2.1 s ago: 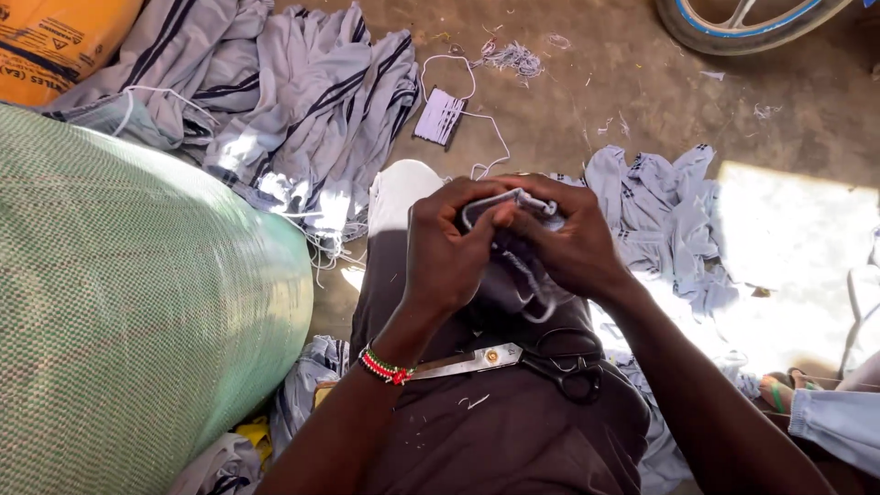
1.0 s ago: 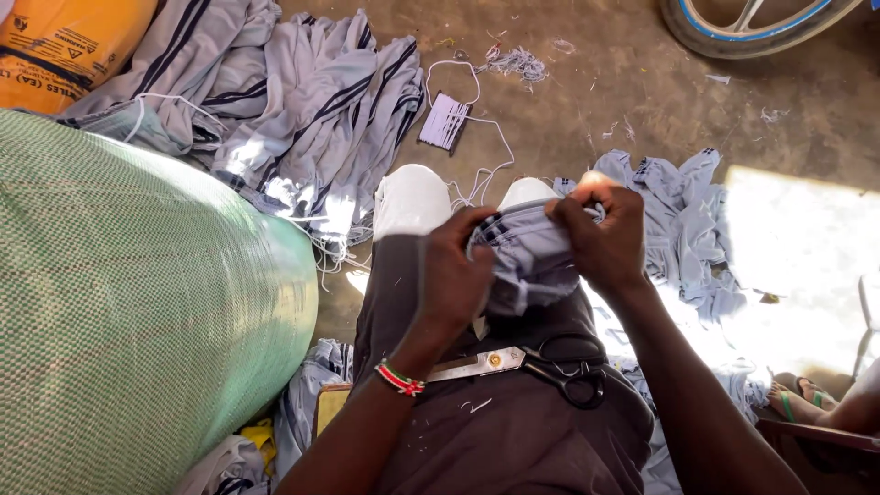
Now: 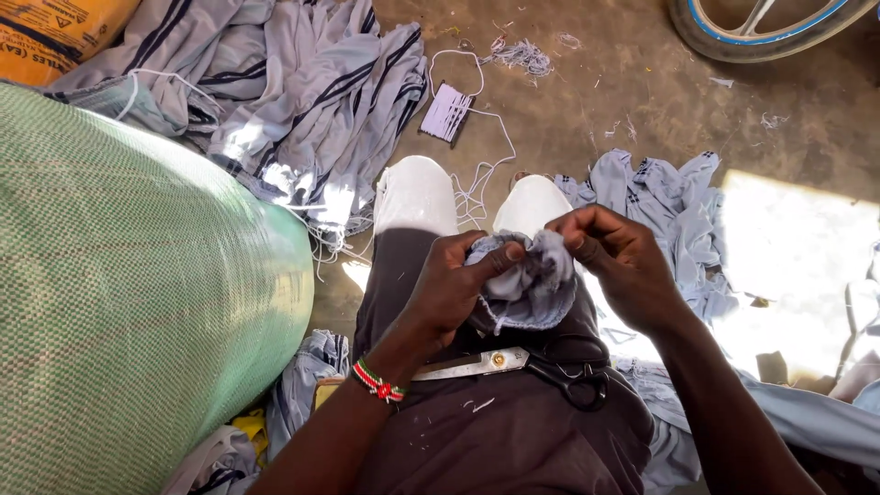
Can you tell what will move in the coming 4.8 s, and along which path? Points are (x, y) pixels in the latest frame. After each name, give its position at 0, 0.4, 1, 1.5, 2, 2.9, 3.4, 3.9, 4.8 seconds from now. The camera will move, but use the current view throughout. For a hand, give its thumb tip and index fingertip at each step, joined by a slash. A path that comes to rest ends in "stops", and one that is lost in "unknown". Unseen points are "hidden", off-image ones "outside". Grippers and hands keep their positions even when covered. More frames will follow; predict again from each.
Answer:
grey shorts with navy stripes: (527, 279) (515, 257) (514, 275) (517, 252) (521, 281) (513, 266) (525, 281) (537, 284) (531, 261)
left hand: (525, 249)/(505, 272) (460, 241)/(449, 271) (513, 244)/(479, 297) (499, 241)/(478, 297) (498, 251)/(509, 233) (471, 258)/(482, 244) (506, 262)/(506, 251) (522, 273)/(523, 269) (514, 210)/(498, 196)
right hand: (562, 240)/(559, 247) (610, 206)/(612, 210) (532, 245)/(538, 227) (521, 275)/(525, 192) (503, 248)/(504, 222) (520, 233)/(533, 240) (513, 255)/(523, 244) (545, 249)/(552, 260) (534, 216)/(530, 232)

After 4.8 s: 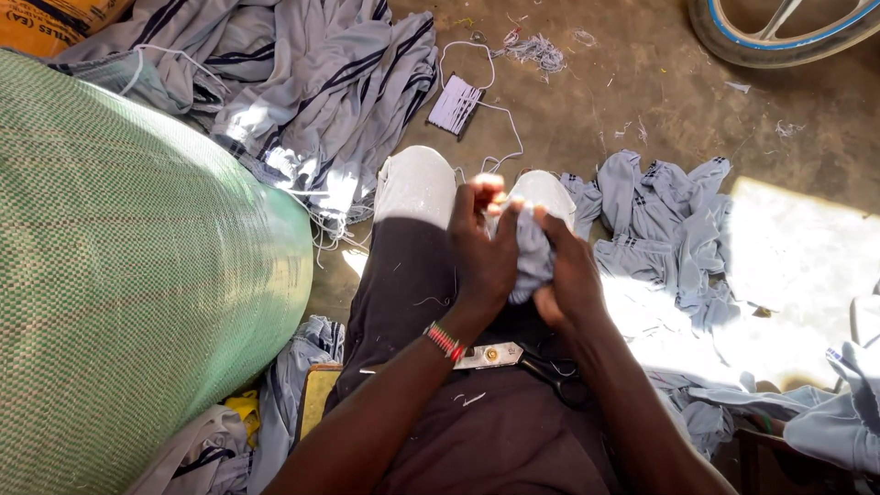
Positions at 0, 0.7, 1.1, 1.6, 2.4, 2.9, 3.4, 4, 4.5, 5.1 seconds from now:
grey shorts with navy stripes: (529, 258) (507, 232) (525, 228) (501, 197) (501, 261) (512, 225) (479, 234) (403, 202) (519, 248) (541, 239)
thin metal threading wire: hidden hidden hidden hidden (559, 172) (638, 144) (655, 164) (612, 171) (570, 177) (654, 164)
white drawstring cord: (517, 144) (517, 144) (517, 144) (517, 144) (517, 144) (590, 180) (578, 225) (511, 152) (507, 134) (507, 206)
left hand: (516, 204)/(501, 189) (505, 189)/(526, 220) (507, 221)/(505, 242) (523, 168)/(505, 182) (518, 245)/(505, 246) (515, 241)/(493, 264) (453, 190)/(435, 219) (324, 157)/(322, 174) (494, 205)/(505, 175) (488, 214)/(484, 217)
right hand: (536, 212)/(531, 229) (533, 213)/(523, 224) (576, 155)/(558, 177) (525, 156)/(514, 170) (544, 171)/(528, 191) (616, 147)/(630, 140) (634, 179)/(634, 172) (752, 217)/(759, 233) (535, 222)/(573, 210) (589, 198)/(642, 192)

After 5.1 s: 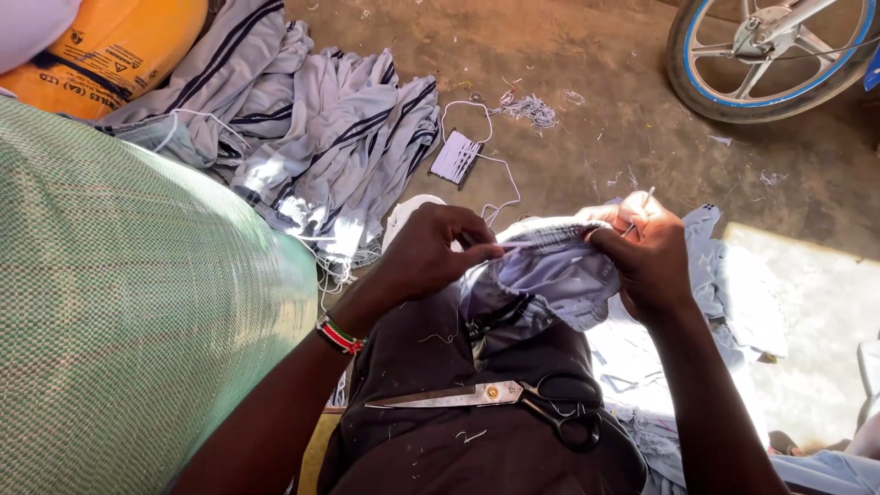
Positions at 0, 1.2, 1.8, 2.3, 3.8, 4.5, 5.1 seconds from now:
grey shorts with navy stripes: (543, 275) (619, 307) (539, 259) (539, 259) (535, 268) (260, 68) (281, 135)
black-handled tailor scissors: (494, 393) (494, 393) (508, 393) (552, 335) (504, 404) stops
thin metal threading wire: (641, 209) hidden hidden hidden (568, 279) (544, 235) (556, 210)
white drawstring cord: (512, 246) (512, 190) (480, 271) (412, 332) (490, 163) (499, 182) (515, 188)
left hand: (495, 253)/(491, 256) (487, 245)/(462, 240) (475, 262)/(483, 280) (396, 295)/(407, 306) (531, 216)/(530, 200) (148, 133)/(128, 114) (547, 278)/(545, 278)

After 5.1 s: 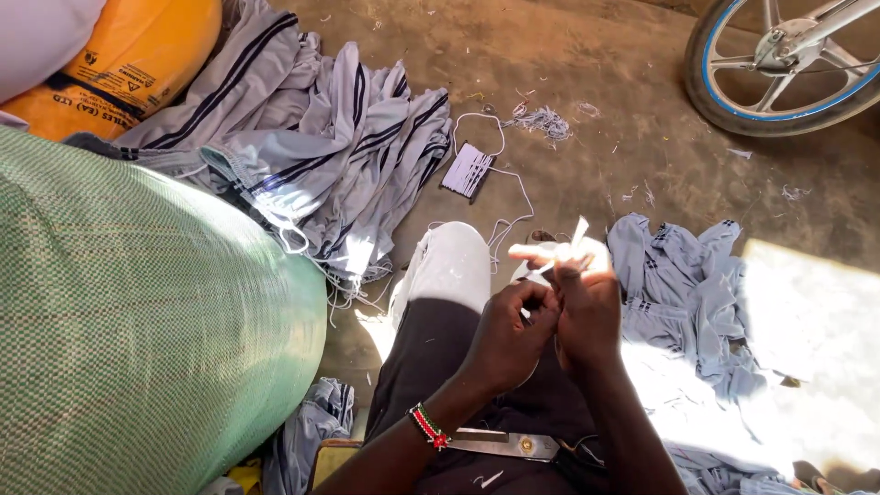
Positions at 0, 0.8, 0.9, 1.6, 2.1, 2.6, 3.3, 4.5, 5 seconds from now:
thin metal threading wire: (571, 245) (524, 264) (511, 261) (499, 273) (501, 274) (508, 267) (497, 290) (550, 225) (475, 254)
white drawstring cord: (525, 220) (493, 230) (493, 231) (490, 230) (492, 231) (491, 229) (489, 230) (498, 280) (416, 215)
left hand: (560, 313)/(558, 313) (449, 251)/(445, 259) (466, 260)/(465, 261) (494, 273)/(486, 258) (497, 275)/(483, 255) (505, 278)/(495, 258) (486, 265)/(495, 275) (462, 303)/(463, 301) (287, 427)/(277, 447)
right hand: (557, 264)/(545, 291) (518, 271)/(530, 248) (508, 268)/(512, 260) (499, 274)/(504, 273) (501, 275)/(500, 280) (508, 276)/(515, 284) (498, 282)/(504, 280) (551, 246)/(578, 181) (488, 253)/(488, 260)

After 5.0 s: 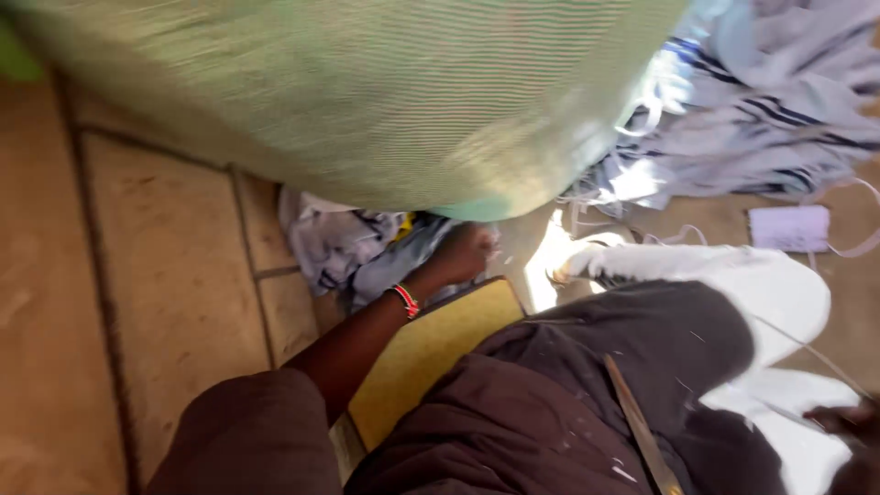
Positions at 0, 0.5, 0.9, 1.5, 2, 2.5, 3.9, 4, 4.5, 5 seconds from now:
grey shorts with navy stripes: (337, 241) (325, 254) (499, 269) outside outside outside (872, 481) outside outside (851, 488)
thin metal threading wire: (811, 351) (787, 307) outside outside outside outside outside outside outside hidden
white drawstring cord: (814, 261) (766, 377) (787, 405) outside outside outside outside outside outside outside
left hand: (496, 254)/(478, 256) (374, 247)/(354, 255) (531, 287)/(536, 231) outside outside outside outside outside outside outside
right hand: (834, 367)/(812, 368) (869, 341)/(830, 359) outside outside outside outside outside outside outside outside

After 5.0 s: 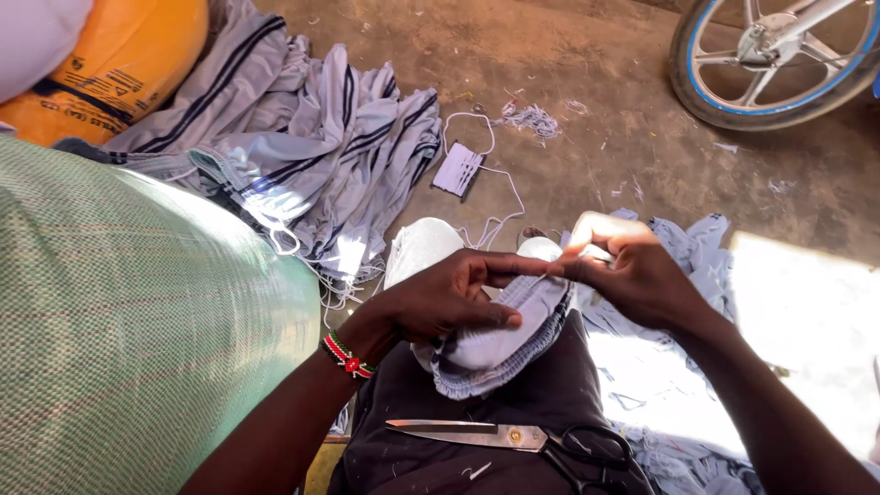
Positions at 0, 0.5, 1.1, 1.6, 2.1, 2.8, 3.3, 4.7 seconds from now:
grey shorts with navy stripes: (502, 334) (505, 337) (514, 307) (511, 300) (510, 306) (539, 299) (533, 299) (515, 274)
left hand: (516, 317)/(548, 268) (517, 312)/(513, 264) (477, 281)/(489, 261) (481, 280)/(496, 271) (525, 264)/(497, 294) (516, 272)/(515, 266) (511, 279)/(512, 266) (481, 237)/(496, 260)
right hand: (552, 272)/(574, 278) (525, 283)/(558, 324) (530, 261)/(560, 307) (530, 265)/(549, 289) (563, 236)/(564, 293) (564, 262)/(564, 268) (558, 254)/(572, 291) (586, 284)/(622, 219)

